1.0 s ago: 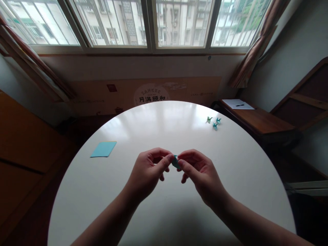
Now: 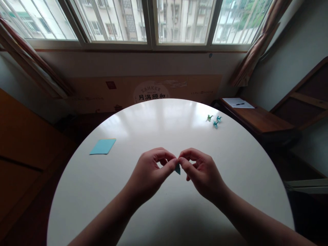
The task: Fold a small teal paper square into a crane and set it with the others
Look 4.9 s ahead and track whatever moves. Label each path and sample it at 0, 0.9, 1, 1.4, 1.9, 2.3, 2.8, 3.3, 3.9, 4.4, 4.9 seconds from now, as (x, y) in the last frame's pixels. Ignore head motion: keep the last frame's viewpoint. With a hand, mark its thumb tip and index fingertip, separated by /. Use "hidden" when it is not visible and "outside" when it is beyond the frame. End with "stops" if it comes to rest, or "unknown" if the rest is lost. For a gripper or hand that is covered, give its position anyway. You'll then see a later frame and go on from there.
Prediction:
teal paper crane: (178, 167) (182, 164) (181, 162) (176, 156) (175, 155) (176, 156) (179, 159) (179, 160) (178, 154) (177, 157) (180, 153)
left hand: (179, 160)/(179, 166) (177, 154)/(178, 162) (178, 154)/(179, 161) (177, 153)/(176, 160) (178, 153)/(176, 157) (178, 158)/(173, 163) (180, 163)/(177, 166) (180, 164)/(175, 169) (179, 160)/(176, 163) (174, 157)/(176, 159) (181, 160)/(179, 159)
right hand: (178, 160)/(176, 163) (182, 156)/(182, 162) (182, 155)/(182, 160) (183, 150)/(177, 154) (175, 162)/(175, 160) (176, 161)/(177, 159) (181, 157)/(183, 150) (182, 156)/(183, 145) (179, 159)/(178, 158) (179, 159)/(178, 158) (183, 156)/(182, 156)

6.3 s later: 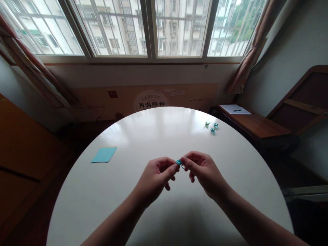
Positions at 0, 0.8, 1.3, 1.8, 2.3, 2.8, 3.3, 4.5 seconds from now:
teal paper crane: (179, 163) (180, 163) (176, 158) (176, 158) (209, 132) (226, 129) (223, 132) (223, 132)
left hand: (183, 167)/(180, 172) (180, 166)/(178, 175) (178, 162)/(175, 169) (173, 159)/(174, 168) (162, 151)/(163, 158) (164, 151)/(164, 158) (164, 151)/(164, 158) (170, 164)/(167, 160)
right hand: (180, 159)/(180, 166) (182, 158)/(182, 165) (183, 154)/(181, 156) (180, 158)/(180, 159) (211, 133)/(210, 133) (230, 126)/(229, 127) (227, 127)/(227, 128) (198, 157)/(197, 145)

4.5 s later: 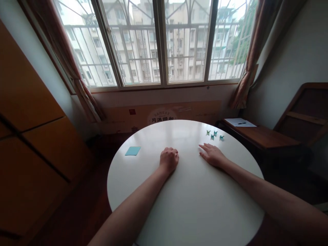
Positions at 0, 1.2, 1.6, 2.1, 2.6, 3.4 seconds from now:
left hand: (179, 155)/(177, 153) (179, 154)/(175, 146) stops
right hand: (201, 153)/(200, 146) (200, 154)/(200, 146) (201, 152)/(201, 145) (219, 139)/(221, 135) (213, 133)/(216, 128) (205, 131)/(207, 129)

